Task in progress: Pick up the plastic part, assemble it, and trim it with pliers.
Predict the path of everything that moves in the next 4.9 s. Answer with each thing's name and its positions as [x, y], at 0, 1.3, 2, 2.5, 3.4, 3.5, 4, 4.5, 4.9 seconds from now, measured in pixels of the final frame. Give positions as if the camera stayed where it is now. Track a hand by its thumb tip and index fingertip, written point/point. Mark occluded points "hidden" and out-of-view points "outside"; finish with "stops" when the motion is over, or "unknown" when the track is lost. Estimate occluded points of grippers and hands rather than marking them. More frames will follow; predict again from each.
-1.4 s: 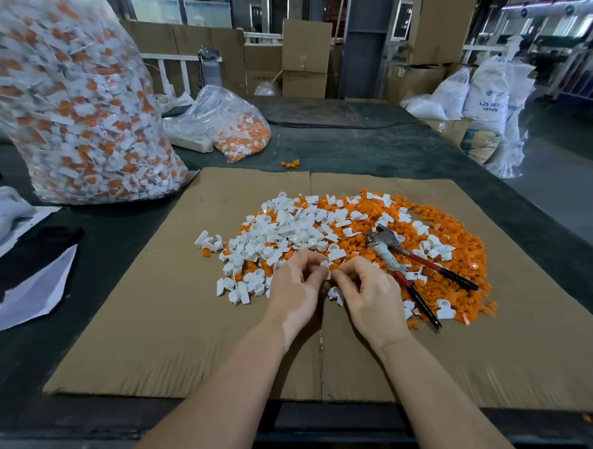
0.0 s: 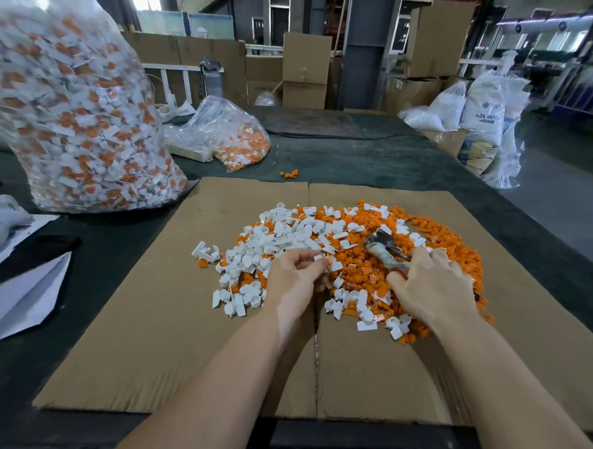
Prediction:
pliers with red and black handles: [397, 261] [348, 265] [391, 263] [397, 264] stops
white and orange plastic part: [323, 260] [310, 247] [327, 265] [232, 237] [208, 260] stops
white plastic clip: hidden hidden hidden hidden hidden [344, 304] [329, 287] [325, 276] [326, 276]
small orange plastic insert: hidden hidden hidden hidden hidden hidden hidden [346, 282] [332, 283]
left hand: [325, 258]/[325, 257] [308, 249]/[309, 248] [323, 264]/[329, 264] [225, 233]/[232, 225] [347, 303]/[346, 292] [345, 307]/[344, 294] [338, 285]/[328, 288] [332, 277]/[329, 276] [326, 275]/[329, 274]
right hand: [392, 263]/[412, 262] [339, 268]/[353, 287] [379, 270]/[391, 253] [345, 286]/[342, 279] [357, 289]/[352, 288] [345, 298]/[347, 293] [347, 280]/[349, 276] [347, 279]/[347, 277] [337, 288]/[344, 296]

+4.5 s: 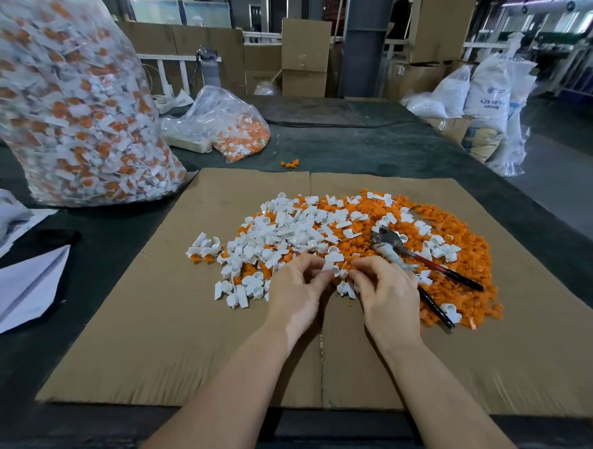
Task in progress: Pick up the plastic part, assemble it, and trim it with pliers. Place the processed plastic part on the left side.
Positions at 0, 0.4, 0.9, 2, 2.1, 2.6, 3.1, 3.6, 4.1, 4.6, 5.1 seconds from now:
pliers with red and black handles: [402, 252] [402, 252] [402, 252] [402, 252] [402, 252] [402, 252] [402, 252] [402, 258] [388, 242] [356, 259] [357, 259]
white plastic clip: [329, 266] [330, 265] [336, 271] [341, 276] [342, 276] [329, 270] [329, 271] [325, 263] [322, 246] [313, 234] [316, 238]
small orange plastic insert: [350, 271] [336, 273] [342, 278] [341, 283] [340, 282] [336, 276] hidden hidden hidden hidden hidden
left hand: [335, 267]/[333, 266] [330, 265]/[332, 264] [336, 271]/[338, 272] [339, 280]/[342, 280] [339, 282]/[343, 283] [326, 271]/[338, 257] [331, 269]/[339, 263] [328, 266]/[331, 256] [325, 245]/[324, 244] [314, 235]/[311, 232] [318, 234]/[314, 233]
right hand: [351, 269]/[351, 266] [341, 278]/[348, 286] [344, 277]/[352, 292] [344, 286]/[353, 299] [343, 287]/[353, 300] [335, 286]/[335, 263] [336, 285]/[335, 270] [400, 261]/[419, 244] [383, 247]/[397, 254] [354, 265]/[357, 285] [343, 263]/[360, 276]

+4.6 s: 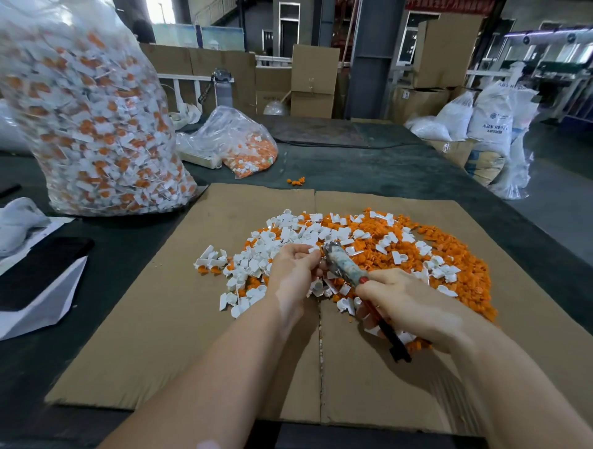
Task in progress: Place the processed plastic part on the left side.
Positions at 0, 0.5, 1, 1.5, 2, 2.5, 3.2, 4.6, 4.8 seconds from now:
pliers with red and black handles: [357, 276] [357, 276] [402, 270] stops
white plastic clip: [316, 250] [319, 254] [329, 276] [331, 291] [330, 296] [256, 253] [221, 259] hidden hidden
left hand: [317, 251]/[314, 248] [321, 251]/[317, 250] [324, 272]/[332, 265] [341, 300]/[343, 276] [339, 302]/[340, 280] [262, 251]/[264, 244] [232, 253]/[232, 255] [351, 294]/[341, 286] [345, 298]/[341, 286]
right hand: [355, 282]/[357, 301] [344, 279]/[360, 293] [391, 275]/[417, 268] [339, 298]/[337, 293] [339, 302]/[338, 297] [344, 294]/[345, 295] [359, 292]/[360, 292] [366, 286]/[368, 282] [369, 285]/[369, 283]

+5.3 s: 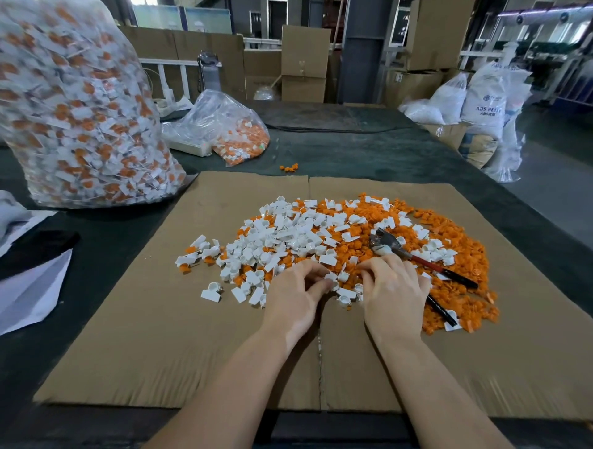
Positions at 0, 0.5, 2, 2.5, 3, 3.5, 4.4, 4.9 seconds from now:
right hand: [369, 272]/[367, 271] [369, 272]/[367, 273] [344, 284]/[350, 288] [342, 282]/[348, 292] [342, 286]/[350, 294] [346, 286]/[355, 297] [343, 283]/[342, 273] [335, 286]/[332, 272]

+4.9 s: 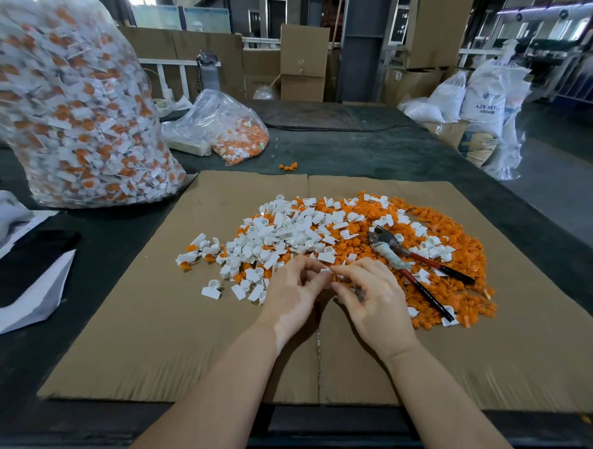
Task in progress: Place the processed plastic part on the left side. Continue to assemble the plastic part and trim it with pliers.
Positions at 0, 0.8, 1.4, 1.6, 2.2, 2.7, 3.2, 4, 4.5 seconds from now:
pliers with red and black handles: [397, 254] [397, 255] [381, 228] [351, 246] [343, 262] [347, 265] [382, 253] stops
white plastic clip: [326, 271] [324, 265] [313, 238] [308, 230] [305, 235] [309, 243] [324, 267] [291, 254] hidden
small orange plastic insert: [333, 277] [332, 269] hidden hidden hidden hidden hidden [293, 261] hidden
left hand: [329, 269]/[328, 270] [330, 266]/[325, 266] [317, 239]/[316, 241] [310, 232]/[308, 234] [305, 236]/[304, 238] [310, 244]/[307, 246] [321, 263]/[326, 257] [283, 247]/[288, 243] [186, 241]/[189, 237]
right hand: [334, 283]/[331, 269] [391, 261]/[416, 258] [379, 230]/[380, 251] [356, 247]/[355, 274] [338, 253]/[340, 281] [336, 266]/[351, 284] [373, 263]/[394, 241] [341, 285]/[340, 279] [341, 288]/[340, 285]

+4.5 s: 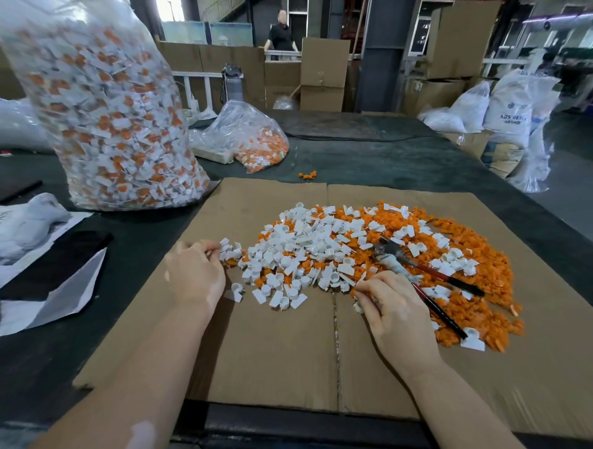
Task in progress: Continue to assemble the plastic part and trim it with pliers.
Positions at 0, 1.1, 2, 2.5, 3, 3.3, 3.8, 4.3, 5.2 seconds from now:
bunch of assembled white and orange parts: [215, 254] [186, 262] [190, 265] stops
white plastic clip: hidden hidden hidden hidden [318, 287] [327, 280] [327, 278] [338, 269] [343, 274]
left hand: [210, 245]/[212, 241] [197, 249]/[195, 249] [342, 265]/[324, 237] [318, 261]/[328, 238] [328, 290]/[328, 274] [331, 281]/[327, 273] [326, 276]/[327, 259] [338, 269]/[339, 259] [345, 274]/[348, 277]
right hand: [360, 297]/[360, 293] [361, 298]/[361, 296] [364, 299]/[364, 300] [371, 294]/[369, 294] [380, 300]/[370, 292] [373, 280]/[372, 274] [361, 265]/[362, 265] [377, 271]/[375, 259] [359, 286]/[360, 287]

